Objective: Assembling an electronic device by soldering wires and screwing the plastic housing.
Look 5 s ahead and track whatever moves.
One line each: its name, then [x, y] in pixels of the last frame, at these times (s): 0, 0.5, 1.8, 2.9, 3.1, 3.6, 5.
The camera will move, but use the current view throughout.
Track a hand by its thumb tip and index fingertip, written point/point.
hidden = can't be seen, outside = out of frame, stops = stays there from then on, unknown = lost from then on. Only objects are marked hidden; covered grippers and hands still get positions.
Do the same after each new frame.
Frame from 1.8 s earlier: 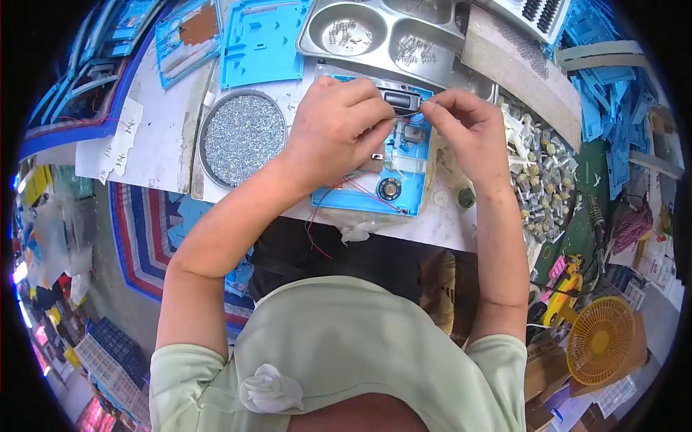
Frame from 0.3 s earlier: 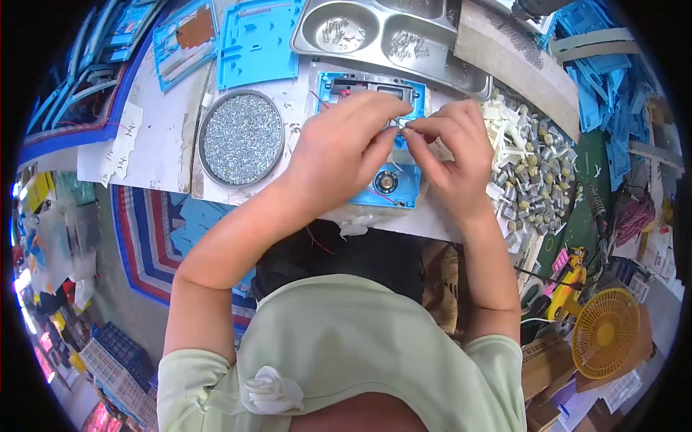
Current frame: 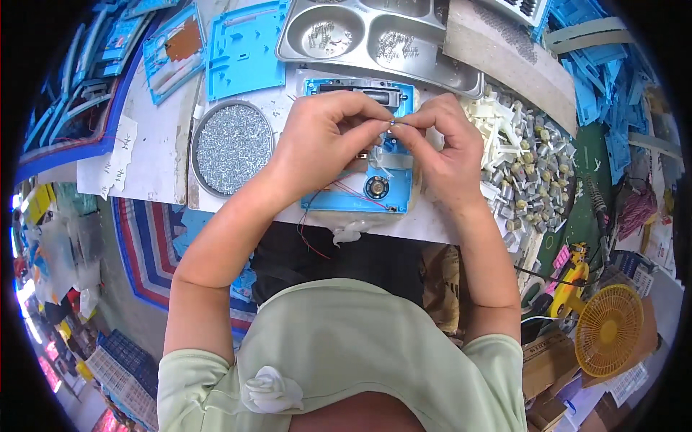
black soldering iron: [602, 219] [602, 219] [471, 195] [456, 189] [462, 193] [475, 191] [458, 177]
thin motor wire pair: [391, 123] [384, 120] [400, 135] hidden hidden [393, 132] hidden
left hand: [380, 129]/[381, 125] [382, 130]/[387, 120] [385, 140]/[392, 129] [387, 142]/[392, 130] [386, 142]/[391, 131] [375, 135]/[387, 125] [380, 134]/[391, 124]
right hand: [395, 132]/[404, 127] [569, 206]/[580, 198] [452, 211]/[469, 191] [441, 207]/[456, 190] [447, 209]/[463, 192] [459, 208]/[476, 191] [441, 198]/[457, 180]

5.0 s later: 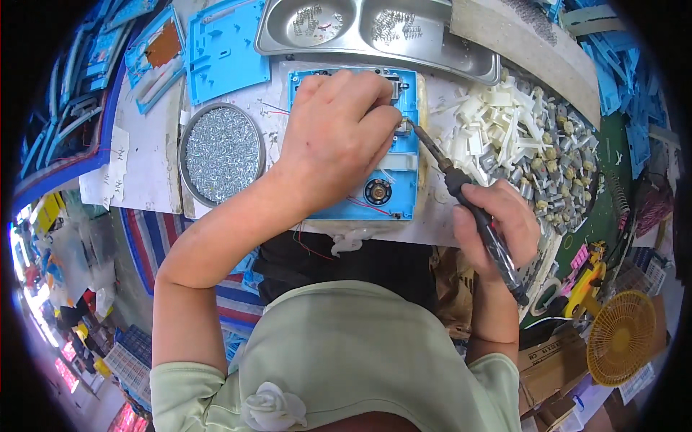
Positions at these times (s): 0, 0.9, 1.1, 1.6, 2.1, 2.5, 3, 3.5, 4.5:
black soldering iron: [469, 199] [494, 202] [497, 195] [440, 121] [419, 95] [454, 118] [458, 178] [443, 179] [447, 181]
red and blue wire pair: [276, 110] [316, 114] [324, 116] [358, 100] [367, 107] [361, 106] stops
left hand: [380, 130]/[391, 118] [343, 117]/[343, 87] [302, 127]/[308, 116] [365, 120]/[362, 110] [362, 117]/[357, 108] [352, 120]/[339, 114] [346, 115]/[339, 107] stops
right hand: [451, 203]/[470, 185] [477, 204]/[497, 187] [479, 202]/[502, 183] [402, 138]/[426, 78] [376, 100]/[390, 41] [416, 128]/[449, 85] [435, 181]/[458, 156] [422, 179]/[435, 158] [428, 179]/[437, 162]

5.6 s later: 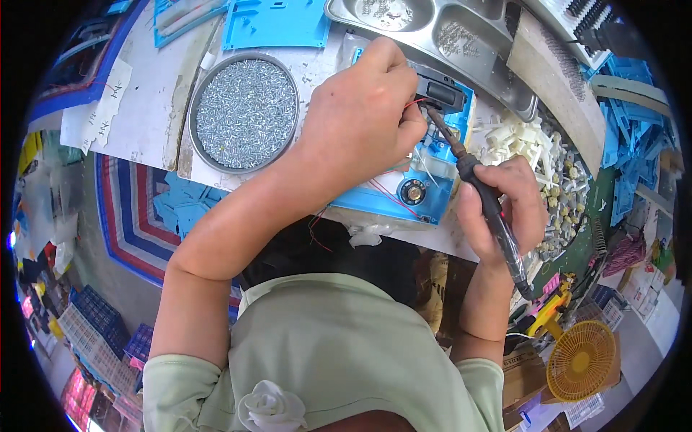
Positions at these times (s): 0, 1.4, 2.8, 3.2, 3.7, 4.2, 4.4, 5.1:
black soldering iron: [483, 191] [499, 203] [490, 250] [487, 247] [485, 243] [483, 245] [484, 245] [490, 251]
red and blue wire pair: [417, 102] [412, 101] [393, 102] stops
left hand: [410, 108]/[398, 103] [407, 106]/[405, 94] [405, 173]/[414, 165] stops
right hand: [462, 183]/[481, 168] [479, 201]/[505, 187] [471, 247]/[485, 231] [468, 242]/[481, 228] [467, 239]/[480, 224] [465, 241]/[478, 225] [465, 240]/[479, 224] [473, 247]/[487, 231]

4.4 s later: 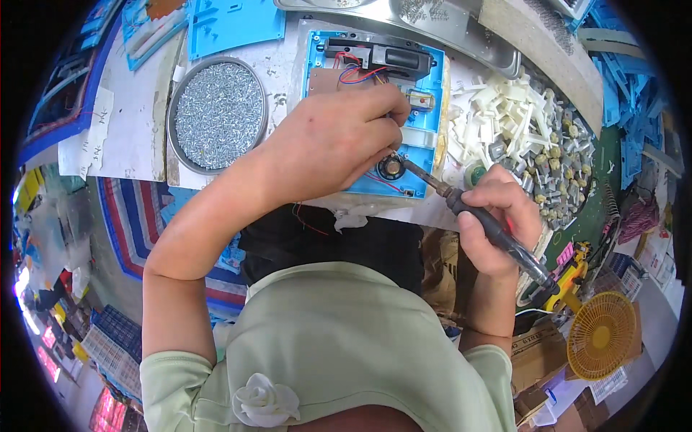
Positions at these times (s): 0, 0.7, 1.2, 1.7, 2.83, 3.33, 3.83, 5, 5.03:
black soldering iron: [478, 216] [487, 222] [492, 220] [486, 221] [484, 216] [508, 224] [601, 296] [622, 228] [622, 228]
thin motor wire pair: [381, 79] [381, 79] [381, 79] [381, 79] [381, 79] [381, 79] hidden [419, 97] [419, 97]
left hand: [383, 149]/[385, 142] [382, 150]/[386, 142] [374, 152]/[384, 144] [379, 150]/[385, 142] [380, 148]/[381, 141] [375, 152]/[378, 145] [349, 149]/[365, 143] [393, 117]/[412, 99] [393, 117]/[412, 98]
right hand: [457, 213]/[469, 194] [467, 219]/[481, 201] [471, 218]/[486, 199] [466, 220]/[478, 199] [465, 216]/[477, 194] [491, 222]/[505, 204] [601, 290]/[606, 286] [432, 102]/[452, 111] [434, 101]/[452, 112]

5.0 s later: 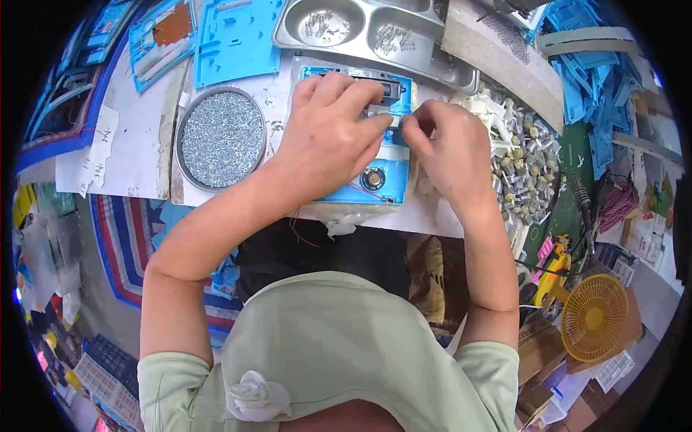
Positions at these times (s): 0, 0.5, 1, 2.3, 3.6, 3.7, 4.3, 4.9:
black soldering iron: [585, 203] [585, 203] [585, 203] [585, 203] [469, 165] [469, 165] [469, 158] [472, 157]
left hand: [372, 137]/[387, 121] [372, 138]/[383, 122] [373, 120]/[379, 108] [385, 122]/[385, 118] stops
right hand: [405, 122]/[421, 130] [408, 129]/[416, 126] [407, 125]/[413, 126] [590, 226]/[581, 226] [463, 189]/[470, 170] stops

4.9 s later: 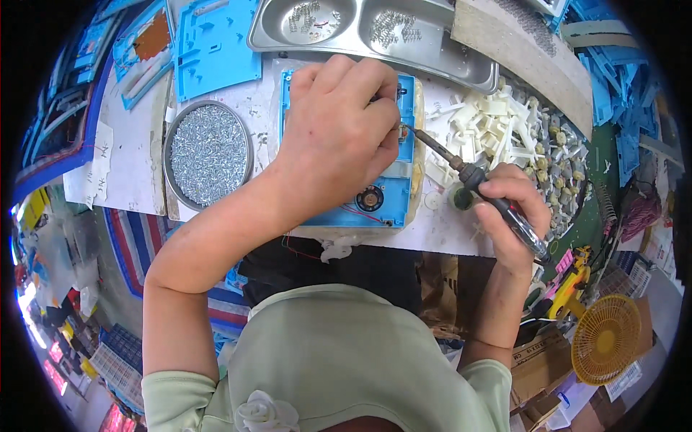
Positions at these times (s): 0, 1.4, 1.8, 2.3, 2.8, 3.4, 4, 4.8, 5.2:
black soldering iron: [483, 188] [615, 258] [624, 286] [614, 238] stops
blue plastic housing cover: [627, 160] [627, 160] [627, 160] [627, 160] [627, 160] [627, 160] [627, 160] [622, 142] [647, 184]
thin motor wire pair: [400, 125] hidden hidden hidden hidden hidden hidden [359, 130] [359, 130]
left hand: [382, 133]/[385, 125] [383, 132]/[383, 124] [371, 129]/[374, 121] [373, 132]/[375, 119] [386, 130]/[384, 126] [369, 131]/[393, 111] [363, 110]/[376, 93] [333, 137]/[323, 105] [344, 125]/[328, 70]
right hand: [472, 207]/[483, 189] [609, 268]/[615, 259] [618, 271]/[618, 271] [605, 258]/[606, 247] [612, 247]/[611, 237] [440, 162]/[446, 140] [471, 120]/[490, 100] [638, 143]/[634, 147] [667, 208]/[671, 188]

